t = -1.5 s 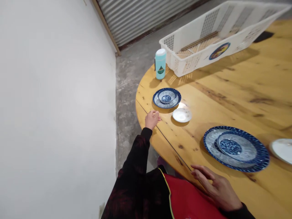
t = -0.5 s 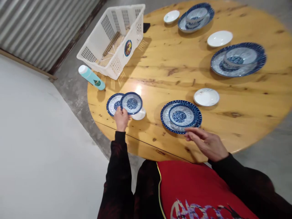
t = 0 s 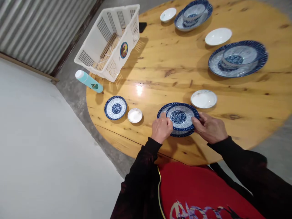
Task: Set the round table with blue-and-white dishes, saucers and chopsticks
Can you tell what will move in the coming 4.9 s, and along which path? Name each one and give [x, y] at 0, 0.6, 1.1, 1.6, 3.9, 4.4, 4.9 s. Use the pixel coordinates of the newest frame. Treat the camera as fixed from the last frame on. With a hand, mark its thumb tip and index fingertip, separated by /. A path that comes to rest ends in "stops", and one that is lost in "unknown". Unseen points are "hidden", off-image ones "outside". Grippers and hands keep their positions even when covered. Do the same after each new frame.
small blue-and-white dish: [180, 117] [178, 118] [179, 125] [198, 164] [257, 43] [247, 48] [241, 53]
left hand: [167, 119]/[167, 116] [166, 119]/[163, 114] [167, 125]/[167, 122] [180, 154]/[182, 144] [241, 55]/[229, 63] [237, 59]/[216, 63] unknown
right hand: [191, 118]/[192, 120] [187, 119]/[192, 114] [189, 126]/[190, 131] [201, 162]/[201, 168] [258, 43]/[254, 49] [247, 48]/[234, 46] [237, 52]/[228, 57]

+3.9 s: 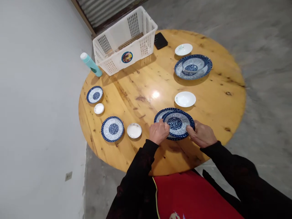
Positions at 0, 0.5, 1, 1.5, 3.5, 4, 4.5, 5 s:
small blue-and-white dish: [177, 124] [174, 123] [172, 123] [174, 133] outside [253, 59] [200, 58] [196, 64]
left hand: [165, 124]/[163, 123] [164, 124]/[159, 116] unknown
right hand: [187, 125]/[188, 127] [184, 123]/[186, 116] [176, 120]/[175, 119] [180, 131]/[174, 125] outside [256, 56]/[241, 63] [206, 53]/[203, 57] [199, 58]/[191, 59]

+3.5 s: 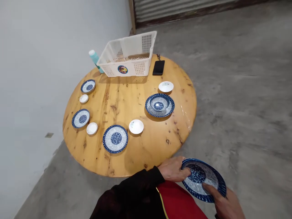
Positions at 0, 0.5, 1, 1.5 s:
small blue-and-white dish: [203, 179] [183, 127] [163, 103] [161, 106]
left hand: [191, 172]/[188, 167] [169, 126]/[169, 122] [155, 107]/[155, 106] [155, 108]/[149, 106]
right hand: [204, 182]/[199, 179] [185, 126]/[181, 125] [168, 102]/[169, 104] [166, 102]/[165, 99]

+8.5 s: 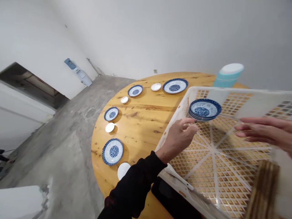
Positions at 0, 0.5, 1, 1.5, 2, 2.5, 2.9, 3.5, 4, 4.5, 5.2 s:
left hand: [195, 127]/[198, 123] [130, 179]/[137, 178] outside [80, 204]/[89, 202] [79, 174]/[85, 176] [77, 150]/[82, 152] [77, 137]/[83, 139] unknown

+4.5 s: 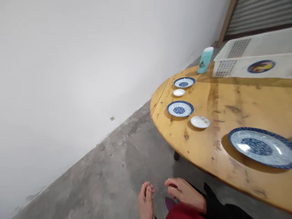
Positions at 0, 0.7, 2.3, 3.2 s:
large blue-and-white plate: [184, 83] [184, 83] [185, 80] [180, 108]
left hand: [149, 183]/[151, 184] [141, 132]/[142, 137] [177, 81]/[177, 82] [170, 100]/[167, 100]
right hand: [168, 189]/[165, 191] [148, 132]/[146, 134] unknown

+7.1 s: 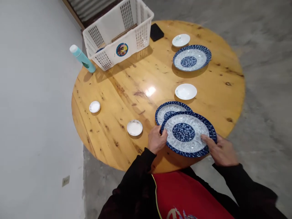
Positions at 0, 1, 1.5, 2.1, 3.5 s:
large blue-and-white plate: [188, 133] [176, 120] [175, 118] [172, 120] outside
left hand: [164, 130]/[163, 135] [159, 121]/[158, 119] [158, 120]/[155, 116] [159, 117]/[158, 121] outside
right hand: [202, 134]/[200, 137] [188, 118]/[194, 111] [187, 118]/[194, 111] [183, 118]/[183, 119] unknown

